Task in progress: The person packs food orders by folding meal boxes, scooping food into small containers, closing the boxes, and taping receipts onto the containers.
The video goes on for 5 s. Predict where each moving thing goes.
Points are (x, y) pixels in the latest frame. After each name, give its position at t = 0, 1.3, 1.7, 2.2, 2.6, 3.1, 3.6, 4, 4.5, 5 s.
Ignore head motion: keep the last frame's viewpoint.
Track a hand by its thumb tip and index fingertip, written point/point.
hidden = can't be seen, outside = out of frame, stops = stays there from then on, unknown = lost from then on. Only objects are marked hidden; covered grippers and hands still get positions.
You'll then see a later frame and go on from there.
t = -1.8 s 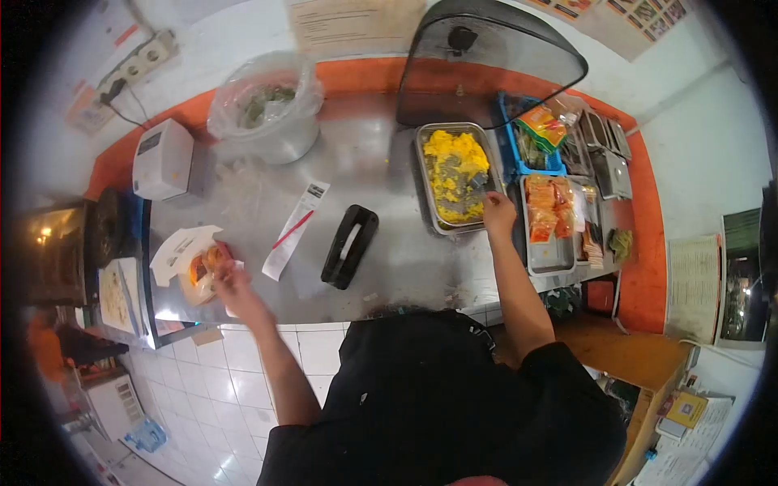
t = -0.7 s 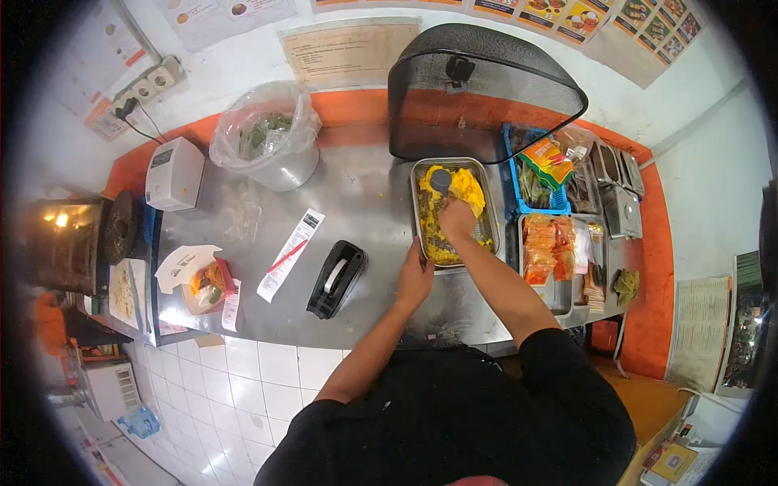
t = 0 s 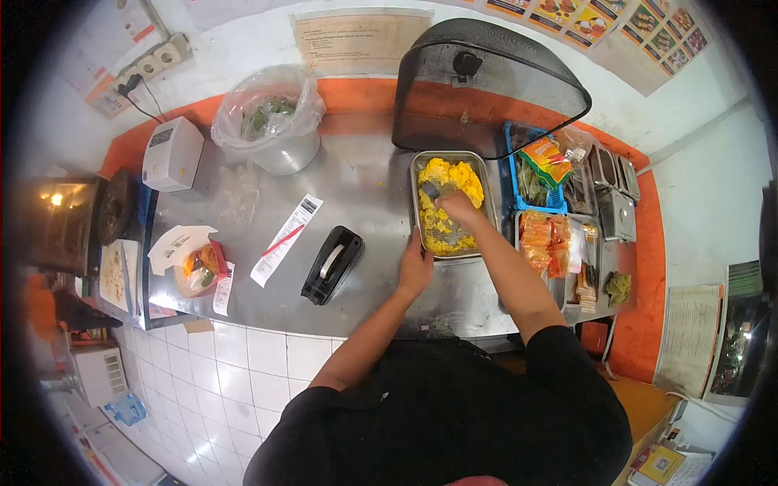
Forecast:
small grey food scoop: (432, 191) (284, 237) (230, 276) (338, 188) (473, 214) (460, 215) stops
scooped portion of yellow food: hidden (206, 244) (192, 264) (180, 282) (188, 280) (189, 283) (192, 283) (195, 284) hidden hidden
left hand: (428, 249)/(416, 225) (181, 312)/(186, 313) (164, 303)/(168, 300) (154, 279)/(143, 268) (166, 282)/(162, 274) (180, 297)/(175, 286) (175, 284)/(175, 288) (180, 286)/(178, 285) (185, 299)/(176, 278) (194, 301)/(188, 286)
right hand: (434, 206)/(436, 202) (249, 249)/(246, 251) (211, 281)/(211, 275) (278, 228)/(274, 232) (443, 214)/(449, 215) (212, 261)/(207, 251) (211, 258)/(214, 253) (213, 266)/(216, 261) (209, 288)/(202, 259) (214, 288)/(205, 265)

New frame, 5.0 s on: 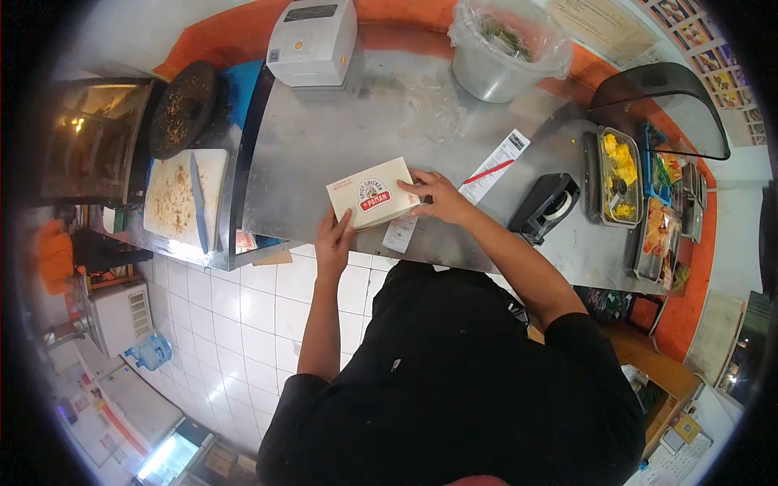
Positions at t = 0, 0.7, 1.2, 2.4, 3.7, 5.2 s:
cream and red meal box: (373, 194) (382, 187) (382, 188) (405, 209) (365, 197) (344, 204)
short white receipt: (400, 232) (400, 232) (400, 232) hidden (409, 226) (339, 203)
left hand: (354, 231)/(348, 210) (389, 215)/(384, 179) (389, 215)/(385, 177) (412, 231)/(376, 187) (399, 229)/(395, 221) (327, 214)/(337, 188)
right hand: (411, 216)/(399, 185) (536, 229)/(546, 225) (534, 244)/(532, 245) (418, 222)/(443, 218) (521, 239)/(517, 245) (352, 182)/(348, 167)

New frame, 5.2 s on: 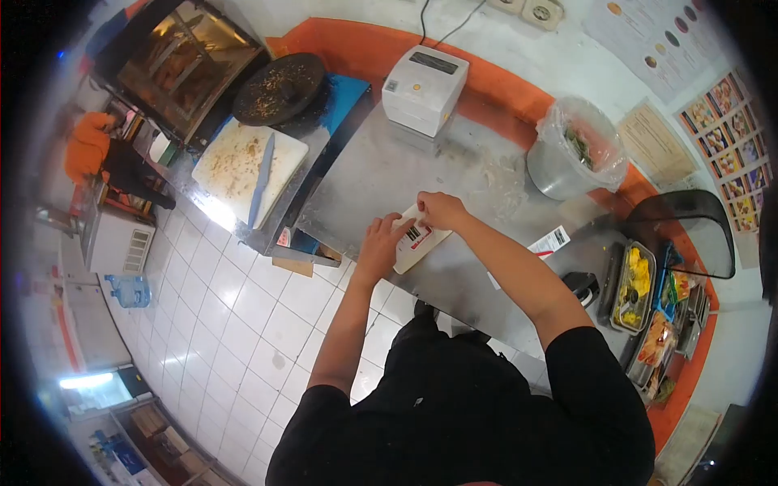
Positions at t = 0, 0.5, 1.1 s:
cream and red meal box: (416, 238) (413, 234) (426, 298)
short white receipt: (415, 236) (401, 241) (410, 295)
left hand: (393, 242)/(413, 223) (414, 253)/(409, 230) (553, 414)/(548, 375)
right hand: (422, 224)/(422, 209) (464, 229)/(472, 227) (591, 420)/(591, 385)

